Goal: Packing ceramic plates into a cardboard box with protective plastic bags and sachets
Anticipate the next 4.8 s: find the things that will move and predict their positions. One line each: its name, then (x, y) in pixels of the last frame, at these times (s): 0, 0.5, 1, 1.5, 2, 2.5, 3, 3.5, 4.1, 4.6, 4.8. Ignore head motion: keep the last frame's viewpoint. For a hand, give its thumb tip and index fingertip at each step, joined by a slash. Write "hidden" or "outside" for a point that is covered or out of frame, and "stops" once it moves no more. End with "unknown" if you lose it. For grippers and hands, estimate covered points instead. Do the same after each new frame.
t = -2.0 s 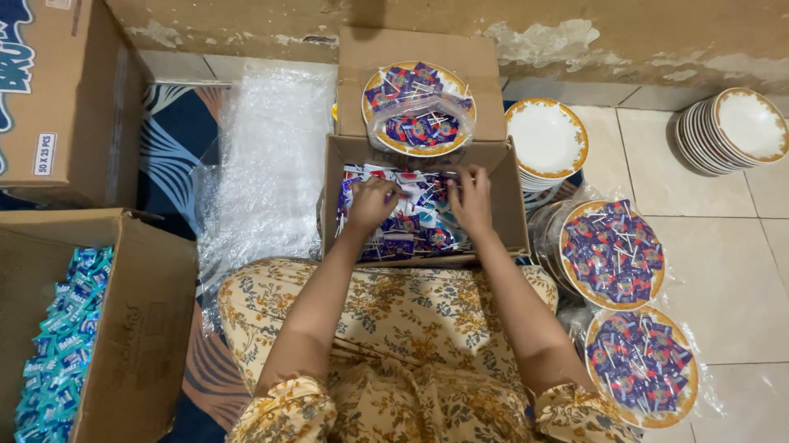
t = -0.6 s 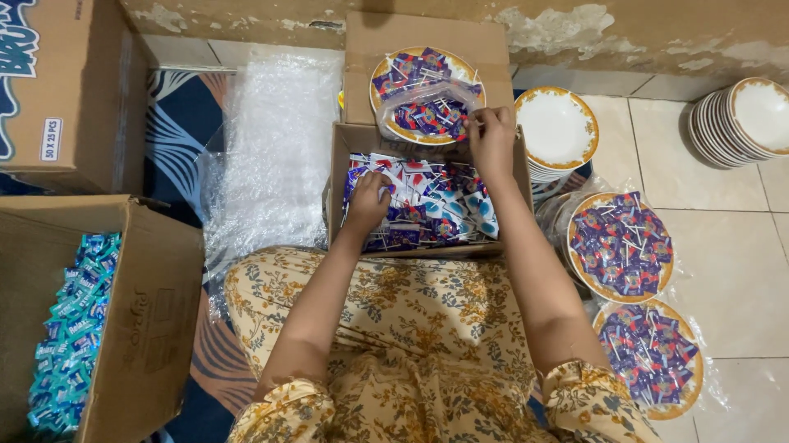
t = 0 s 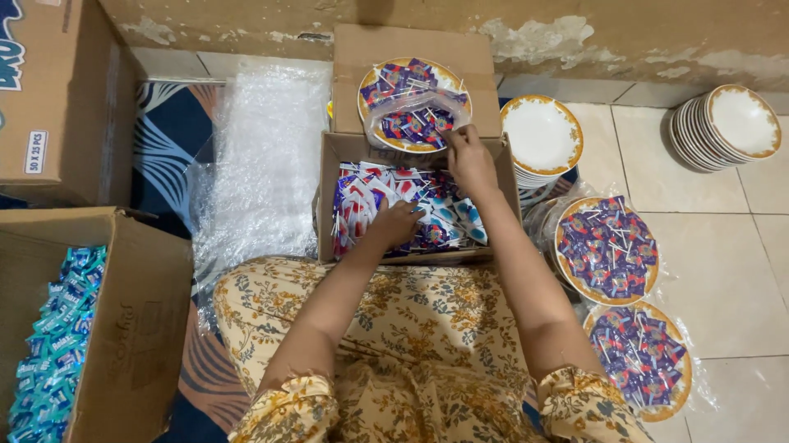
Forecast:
purple lollipop sachet: hidden hidden (405, 192) (397, 121) (393, 116) (395, 113) hidden hidden hidden hidden hidden
purple lollipop sachet: hidden hidden hidden hidden hidden hidden (479, 186) (441, 169) (420, 121) hidden hidden
left hand: (418, 224)/(424, 213) (415, 229)/(412, 223) (404, 200)/(405, 199) (407, 140)/(402, 128) (409, 140)/(409, 114) (411, 127)/(409, 123) (431, 154)/(437, 139) (436, 174)/(435, 160) (433, 147)/(436, 131) (443, 145)/(429, 117) (421, 157)/(425, 127)
right hand: (451, 147)/(443, 137) (432, 145)/(432, 134) (436, 146)/(436, 125) (449, 226)/(450, 209) (458, 230)/(452, 218) (457, 202)/(461, 185) (470, 188)/(478, 177) (466, 188)/(470, 180) (448, 200)/(450, 193) (437, 237)/(440, 210) (441, 240)/(443, 208)

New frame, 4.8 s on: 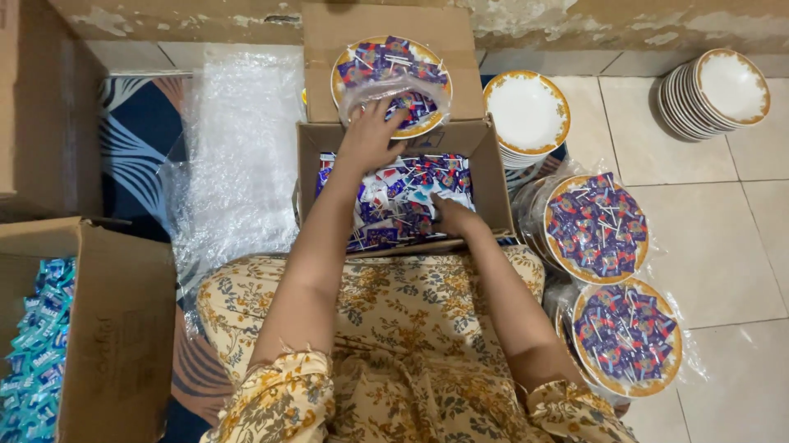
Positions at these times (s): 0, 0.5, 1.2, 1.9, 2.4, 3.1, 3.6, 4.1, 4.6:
purple lollipop sachet: hidden (429, 195) (381, 131) (405, 122) (399, 120) hidden hidden hidden hidden
purple lollipop sachet: hidden hidden hidden hidden hidden hidden hidden (435, 186) (396, 110)
left hand: (403, 145)/(405, 113) (429, 195)/(435, 185) (373, 129)/(371, 115) (413, 138)/(402, 118) (390, 135)/(389, 128) (378, 146)/(376, 114) (396, 206)/(401, 194) (391, 181)/(394, 176) (350, 176)/(347, 165)
right hand: (429, 230)/(430, 196) (427, 206)/(428, 197) (444, 179)/(453, 183) (442, 179)/(450, 185) (444, 180)/(447, 175) (417, 139)/(412, 117) (439, 212)/(438, 188) (435, 191)/(434, 181) (398, 120)/(390, 113)

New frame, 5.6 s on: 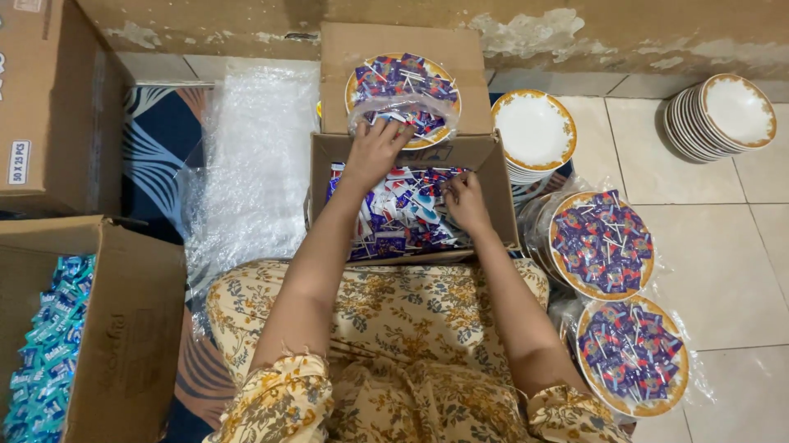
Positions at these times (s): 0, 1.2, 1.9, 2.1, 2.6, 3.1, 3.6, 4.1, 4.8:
purple lollipop sachet: hidden (441, 198) (427, 121) (425, 125) hidden hidden hidden hidden hidden
purple lollipop sachet: hidden hidden (351, 183) (358, 162) (382, 114) hidden hidden hidden hidden
left hand: (403, 139)/(411, 131) (403, 199)/(404, 195) (353, 189)/(350, 175) (360, 171)/(356, 155) (400, 136)/(398, 117) (394, 153)/(404, 130) (401, 213)/(408, 197) (354, 186)/(353, 171) (358, 168)/(348, 157)
right hand: (446, 192)/(445, 187) (438, 205)/(438, 190) (420, 135)/(421, 119) (430, 148)/(437, 125) (448, 193)/(455, 182) (446, 233)/(445, 215) (452, 204)/(454, 192) (441, 156)/(440, 146) (448, 170)/(450, 157)

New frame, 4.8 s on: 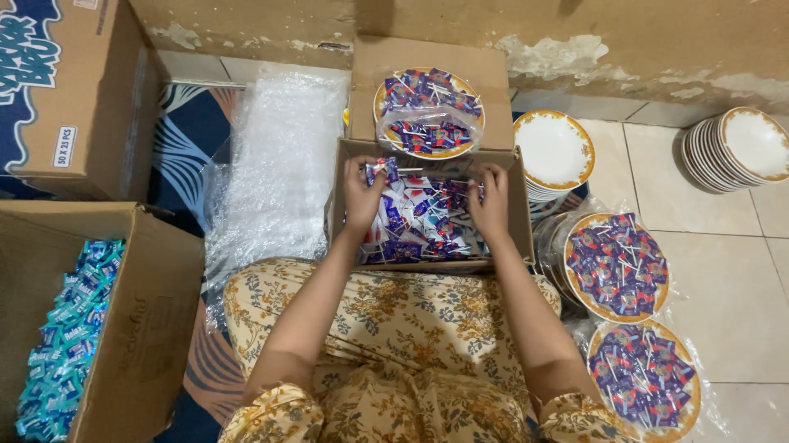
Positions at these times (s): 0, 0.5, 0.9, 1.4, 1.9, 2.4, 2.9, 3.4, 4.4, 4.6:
clear plastic bag: (428, 116) (428, 116) (428, 116) (428, 116) (431, 115) (430, 123) (428, 126) (427, 130) (427, 146) (426, 151)
purple lollipop sachet: (381, 170) (405, 146) (414, 136) hidden hidden hidden hidden hidden hidden hidden
left hand: (386, 176)/(377, 165) (424, 170)/(420, 146) (437, 168)/(432, 142) (374, 129)/(381, 121) (397, 151)/(391, 136) (376, 160)/(376, 148) (386, 176)/(390, 164) (374, 173)/(370, 159) (372, 198)/(376, 191) (374, 205)/(379, 195)
right hand: (472, 184)/(475, 171) (462, 203)/(468, 187) (457, 211)/(460, 199) (491, 152)/(490, 136) (462, 161)/(468, 144) (478, 165)/(483, 148) (462, 161)/(468, 155) (487, 175)/(491, 165) (469, 212)/(477, 207) (458, 223)/(465, 214)

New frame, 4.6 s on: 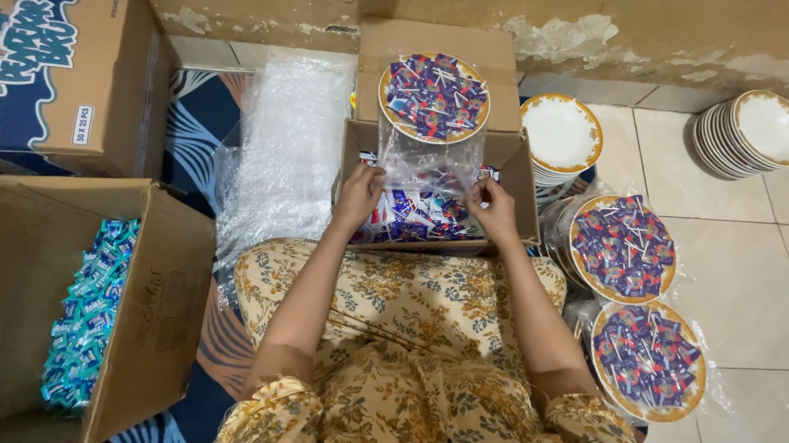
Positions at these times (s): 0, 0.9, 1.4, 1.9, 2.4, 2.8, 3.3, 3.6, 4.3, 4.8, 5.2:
gold-rimmed plate of lollipop sachets: (434, 98) (434, 98) (434, 98) (434, 98) (434, 98) (434, 98) (434, 98) (433, 98) (432, 113) (445, 152) (465, 156)
clear plastic bag: (432, 127) (431, 131) (431, 131) (432, 131) (430, 133) (431, 130) (430, 128) (429, 130) (429, 136) (443, 155) (462, 156)
left hand: (380, 184)/(385, 174) (381, 197)/(378, 190) (381, 204)/(380, 203) (381, 131)/(371, 132) (381, 163)/(379, 146) (386, 121)/(379, 110) (385, 121)/(383, 115) (382, 113)/(379, 112) (396, 133)/(397, 126) (393, 160)/(395, 150) (388, 184)/(396, 171)
right hand: (463, 203)/(471, 194) (475, 204)/(480, 192) (474, 204)/(470, 202) (475, 190)/(488, 179) (472, 212)/(464, 210) (448, 221)/(483, 168) (475, 200)/(475, 195) (474, 224)/(470, 222) (487, 166)/(459, 178) (500, 153)/(486, 156) (531, 161)/(508, 161)

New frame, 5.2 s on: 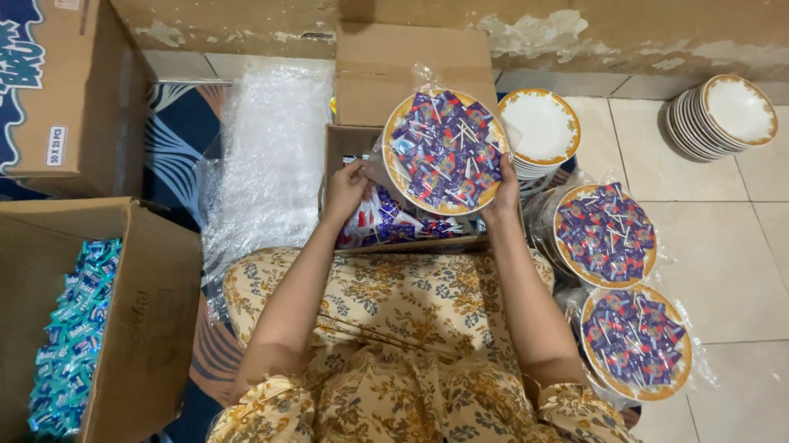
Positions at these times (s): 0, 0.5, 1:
gold-rimmed plate of lollipop sachets: (445, 151) (502, 170) (615, 206)
clear plastic bag: (441, 151) (499, 168) (616, 204)
left hand: (371, 183)/(378, 170) (436, 145)/(458, 146) (577, 167)/(573, 148)
right hand: (509, 152)/(487, 153) (567, 174)/(552, 174) (673, 235)/(671, 236)

